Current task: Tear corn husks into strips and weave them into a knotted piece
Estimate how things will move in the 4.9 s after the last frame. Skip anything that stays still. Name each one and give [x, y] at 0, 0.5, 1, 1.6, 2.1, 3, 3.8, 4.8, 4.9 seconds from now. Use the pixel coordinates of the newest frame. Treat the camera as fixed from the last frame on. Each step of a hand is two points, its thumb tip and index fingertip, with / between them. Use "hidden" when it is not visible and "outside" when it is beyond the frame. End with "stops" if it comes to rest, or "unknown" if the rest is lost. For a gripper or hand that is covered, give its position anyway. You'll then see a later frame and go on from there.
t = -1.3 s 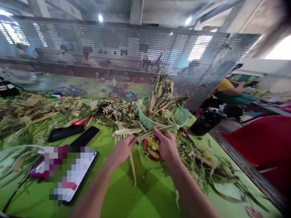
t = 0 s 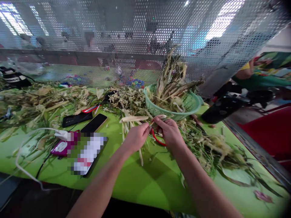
pale green corn husk: [155, 121] [139, 110] [137, 110] [148, 118] [134, 109] [140, 112] [148, 116] [145, 113] [146, 114]
left hand: [152, 128]/[151, 135] [137, 116]/[138, 123] [137, 116]/[138, 123] [149, 124]/[149, 130] [135, 115]/[136, 121] [140, 118]/[141, 125] [147, 123]/[148, 130] [141, 122]/[144, 127] [141, 122]/[144, 127]
right hand: [155, 118]/[153, 122] [158, 144]/[156, 144] [160, 149]/[159, 150] [151, 128]/[150, 129] [181, 123]/[182, 124] [146, 128]/[148, 130] [153, 123]/[154, 124] [155, 133]/[149, 131] [154, 135]/[149, 133]

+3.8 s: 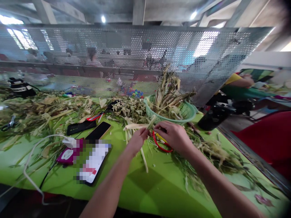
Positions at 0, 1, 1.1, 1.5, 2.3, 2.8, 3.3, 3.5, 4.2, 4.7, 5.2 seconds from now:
pale green corn husk: [151, 124] [148, 121] [149, 121] [163, 145] [153, 126] [168, 149] [161, 131] [158, 131] [151, 124] [155, 123] [161, 127]
left hand: [150, 129]/[151, 136] [145, 128]/[148, 134] [145, 129]/[147, 134] [154, 143]/[155, 150] [148, 132]/[151, 137] [161, 150]/[161, 154] [153, 131]/[155, 136] [150, 129]/[151, 133] [147, 126]/[148, 129] [153, 130]/[151, 131] [152, 132]/[150, 135]
right hand: [156, 129]/[156, 131] [158, 138]/[153, 137] [158, 140]/[153, 139] [163, 136]/[159, 137] [162, 145]/[158, 145] [163, 135]/[161, 136] [163, 140]/[161, 140] [163, 143]/[161, 143] [160, 148]/[162, 154] [157, 136]/[154, 132] [166, 129]/[166, 128]

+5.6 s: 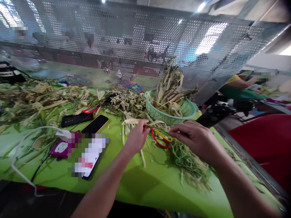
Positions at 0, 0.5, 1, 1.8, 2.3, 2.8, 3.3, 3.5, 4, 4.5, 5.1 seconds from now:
pale green corn husk: [159, 128] [146, 116] [152, 117] [155, 132] [160, 131] [151, 117] [157, 132] [166, 145] [156, 127] [149, 118] [149, 114]
left hand: [148, 128]/[147, 130] [146, 123]/[144, 126] [148, 125]/[149, 127] [154, 135]/[155, 138] [154, 127]/[151, 127] [148, 122]/[146, 124] [150, 132]/[153, 135] [158, 142]/[162, 143] [149, 124]/[149, 123] [145, 120]/[142, 119] [146, 122]/[145, 121]
right hand: [172, 132]/[172, 133] [174, 131]/[173, 130] [163, 136]/[160, 124] [160, 134]/[157, 134] [162, 133]/[160, 136] [155, 141]/[150, 139] [162, 139]/[156, 140] [168, 129]/[165, 129] [156, 142]/[154, 139] [171, 152]/[158, 140] [160, 148]/[155, 149]

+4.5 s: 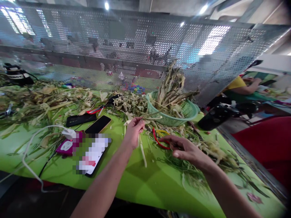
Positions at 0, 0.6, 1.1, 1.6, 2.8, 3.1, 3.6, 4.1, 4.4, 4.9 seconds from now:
pale green corn husk: [150, 119] [151, 115] [154, 120] [155, 122] [154, 122] [153, 126] [156, 129] [147, 115] [148, 116] [156, 123]
left hand: [146, 121]/[143, 120] [148, 122]/[146, 122] [150, 125]/[151, 124] [150, 127]/[152, 125] [150, 126]/[150, 127] [150, 130]/[153, 131] [153, 130]/[153, 129] [146, 121]/[143, 120] [146, 121]/[144, 122] [152, 128]/[152, 127]
right hand: [171, 152]/[159, 141] [161, 148]/[157, 149] [150, 133]/[148, 126] [155, 126]/[154, 128] [153, 132]/[149, 132] [154, 132]/[152, 132] [158, 130]/[157, 131] [150, 137]/[148, 138] [153, 135]/[150, 134] [154, 130]/[153, 128]

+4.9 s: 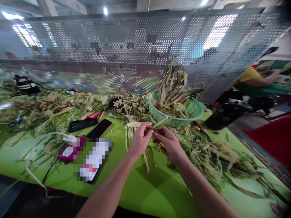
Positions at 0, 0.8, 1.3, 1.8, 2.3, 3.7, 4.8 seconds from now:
pale green corn husk: [156, 125] [159, 130] [156, 133] [153, 140] [150, 144] stops
left hand: [152, 131]/[153, 130] [154, 138]/[157, 131] [154, 137]/[158, 135] [157, 133]/[156, 134] [151, 134]/[152, 134] [151, 136]/[153, 133] [149, 133]/[154, 132]
right hand: [154, 133]/[154, 131] [159, 130]/[162, 135] [157, 131]/[161, 136] [155, 133]/[159, 137] [156, 135]/[156, 138] [154, 137]/[151, 132] [154, 135]/[152, 133]

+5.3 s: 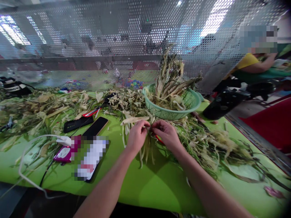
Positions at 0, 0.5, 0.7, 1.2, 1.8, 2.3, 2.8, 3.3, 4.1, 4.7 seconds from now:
pale green corn husk: [148, 137] [146, 138] [146, 138] [146, 138] [146, 137] [147, 133] [147, 132] [149, 131] [145, 135] [147, 136]
left hand: [145, 129]/[150, 127] [145, 129]/[150, 127] [145, 129]/[150, 127] [144, 129]/[150, 128] [144, 129]/[150, 127] [144, 126]/[146, 126] [144, 125]/[143, 127] [146, 121]/[144, 126] [150, 126]/[144, 125] [152, 131]/[151, 130]
right hand: [152, 129]/[153, 127] [152, 129]/[151, 127] [153, 129]/[151, 127] [154, 130]/[153, 129] [156, 126]/[156, 125] [154, 126]/[155, 129] [158, 124]/[160, 126] [158, 123]/[160, 125] [154, 124]/[156, 126] [153, 125]/[154, 128]

